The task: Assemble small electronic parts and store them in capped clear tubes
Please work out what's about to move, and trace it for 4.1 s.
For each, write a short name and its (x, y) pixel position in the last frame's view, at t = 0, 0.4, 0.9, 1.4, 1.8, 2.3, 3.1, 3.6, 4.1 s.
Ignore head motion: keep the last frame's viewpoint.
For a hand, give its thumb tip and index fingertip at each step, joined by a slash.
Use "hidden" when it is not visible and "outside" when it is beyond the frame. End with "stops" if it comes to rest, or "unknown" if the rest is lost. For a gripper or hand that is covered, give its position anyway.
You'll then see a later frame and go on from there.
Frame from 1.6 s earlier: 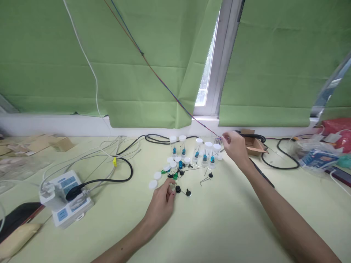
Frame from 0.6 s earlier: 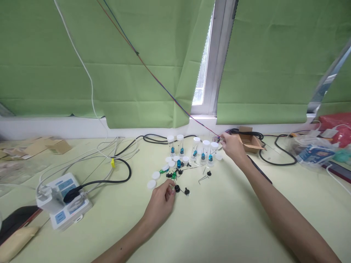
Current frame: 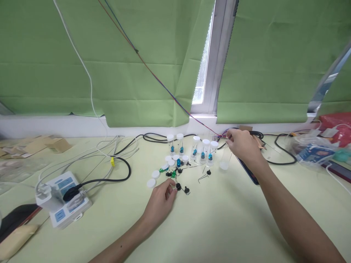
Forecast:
clear tube with white base: (226, 157) (202, 163) (188, 170) (181, 173) (181, 174) (181, 174) stops
black electronic part with metal lead: (178, 187) (180, 187) (182, 189) (183, 189) (183, 189) (183, 189) (183, 191) (181, 191) (187, 179)
left hand: (176, 188)/(177, 189) (178, 189)/(179, 190) (179, 191)/(183, 190) (177, 191)/(182, 188) (175, 189)/(181, 187) (176, 187)/(180, 188) (177, 185)/(176, 173) (181, 184)/(179, 171) (183, 184)/(181, 170)
right hand: (229, 141)/(226, 138) (204, 150)/(200, 149) (190, 162)/(186, 166) (185, 169)/(175, 165) (186, 168)/(176, 162) (181, 179)/(184, 184) (181, 185)/(186, 192) (183, 184)/(186, 195) (192, 170)/(196, 179)

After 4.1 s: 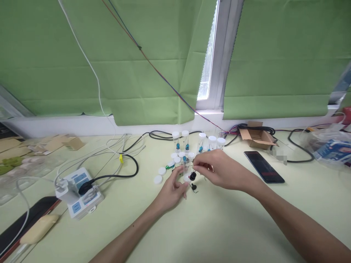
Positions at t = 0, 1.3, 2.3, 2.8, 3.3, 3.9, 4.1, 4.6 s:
black electronic part with metal lead: (192, 176) (192, 160) (189, 172) (188, 173) (188, 173) (189, 175) (190, 176) (191, 178)
left hand: (189, 181)/(186, 166) (185, 178)/(185, 172) (187, 180)/(186, 175) stops
right hand: (197, 167)/(202, 176) (205, 148)/(205, 155) (198, 160)/(199, 167) (198, 162)/(198, 169) (198, 162)/(198, 170) (196, 166)/(195, 163) (196, 168)/(196, 171) (198, 171)/(199, 177)

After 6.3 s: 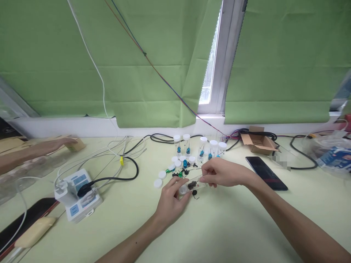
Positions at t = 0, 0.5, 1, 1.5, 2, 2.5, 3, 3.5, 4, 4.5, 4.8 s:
clear tube with white base: (191, 186) (191, 187) (191, 188) (190, 188) (190, 188) (190, 188) (181, 182) (184, 182) stops
black electronic part with metal lead: (192, 185) (192, 185) (191, 186) (190, 186) (189, 187) (188, 186) (183, 182) stops
small metal hex key: (196, 199) (196, 199) (196, 199) (196, 199) (196, 199) (196, 199) (196, 199) (196, 199) (196, 199) (191, 191) (192, 189)
left hand: (190, 191)/(192, 182) (190, 191)/(192, 182) (189, 192)/(192, 184) (188, 192)/(191, 184) (189, 191)/(191, 184) (189, 191)/(190, 184) (188, 186)/(185, 182) (187, 191)/(185, 180) (165, 174)/(166, 170) (165, 175)/(165, 176) (165, 176)/(166, 177)
right hand: (200, 181)/(212, 184) (204, 178)/(213, 185) (204, 182)/(212, 187) (202, 181)/(213, 185) (201, 184)/(213, 184) (200, 185)/(212, 185) (205, 164)/(210, 171) (203, 171)/(206, 175) (192, 190)/(188, 170) (196, 199)/(192, 187) (201, 192)/(196, 186)

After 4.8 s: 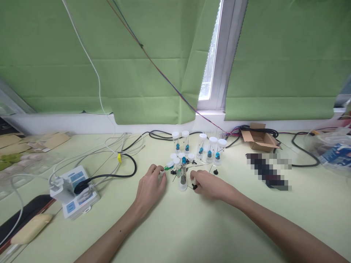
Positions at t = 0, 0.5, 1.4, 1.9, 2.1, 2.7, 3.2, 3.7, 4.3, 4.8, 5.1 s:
small metal hex key: (190, 187) (193, 183) hidden hidden hidden hidden hidden hidden (196, 171) (193, 178) (193, 178)
left hand: (163, 173)/(164, 174) (165, 174)/(167, 174) (165, 174)/(167, 175) (166, 174)/(168, 176) (166, 175)/(168, 176) (166, 174)/(168, 176) (170, 175)/(176, 176) (186, 185)/(183, 176) (183, 187)/(185, 175) (183, 190)/(187, 177) (183, 190)/(187, 178)
right hand: (200, 190)/(194, 183) (209, 185)/(196, 179) (211, 184)/(199, 178) (212, 179)/(200, 174) (212, 180)/(200, 173) (215, 176)/(202, 172) (215, 171)/(204, 170) (212, 165)/(206, 165) (225, 179)/(207, 175) (220, 182)/(202, 180) (219, 183)/(200, 179)

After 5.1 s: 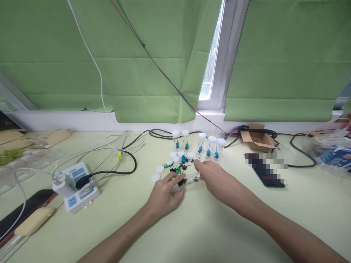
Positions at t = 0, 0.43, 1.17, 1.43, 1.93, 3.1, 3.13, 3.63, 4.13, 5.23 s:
clear tube with white base: (184, 181) (184, 181) (183, 181) (179, 180) (179, 179) (183, 179) (183, 179) (181, 179) (181, 178) (175, 186)
left hand: (182, 187)/(186, 175) (182, 188)/(187, 176) (182, 187)/(186, 175) (182, 184)/(183, 173) (182, 183)/(182, 173) (179, 190)/(186, 178) (177, 189)/(184, 177) (161, 174)/(160, 173) (168, 171)/(169, 171) (162, 164)/(167, 175)
right hand: (216, 180)/(199, 176) (219, 179)/(201, 177) (203, 169)/(201, 174) (204, 162)/(202, 166) (203, 168)/(195, 166) (182, 181)/(180, 174) (182, 181)/(180, 175) (179, 188)/(180, 186) (180, 186)/(180, 181) (176, 194)/(172, 186)

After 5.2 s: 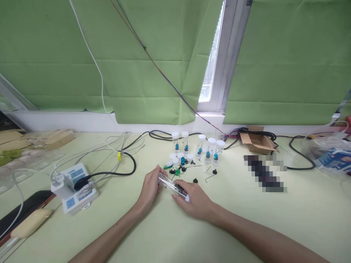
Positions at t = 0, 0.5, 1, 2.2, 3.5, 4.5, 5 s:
left hand: (162, 165)/(167, 177) (167, 167)/(168, 178) (168, 170)/(167, 181) (169, 172)/(167, 181) (168, 169)/(170, 180) (172, 174)/(170, 176) (170, 174)/(167, 181)
right hand: (175, 196)/(172, 188) (176, 197)/(174, 189) (176, 198)/(174, 191) (177, 199)/(175, 193) (178, 198)/(174, 192) (181, 194)/(175, 183) (183, 194)/(174, 187)

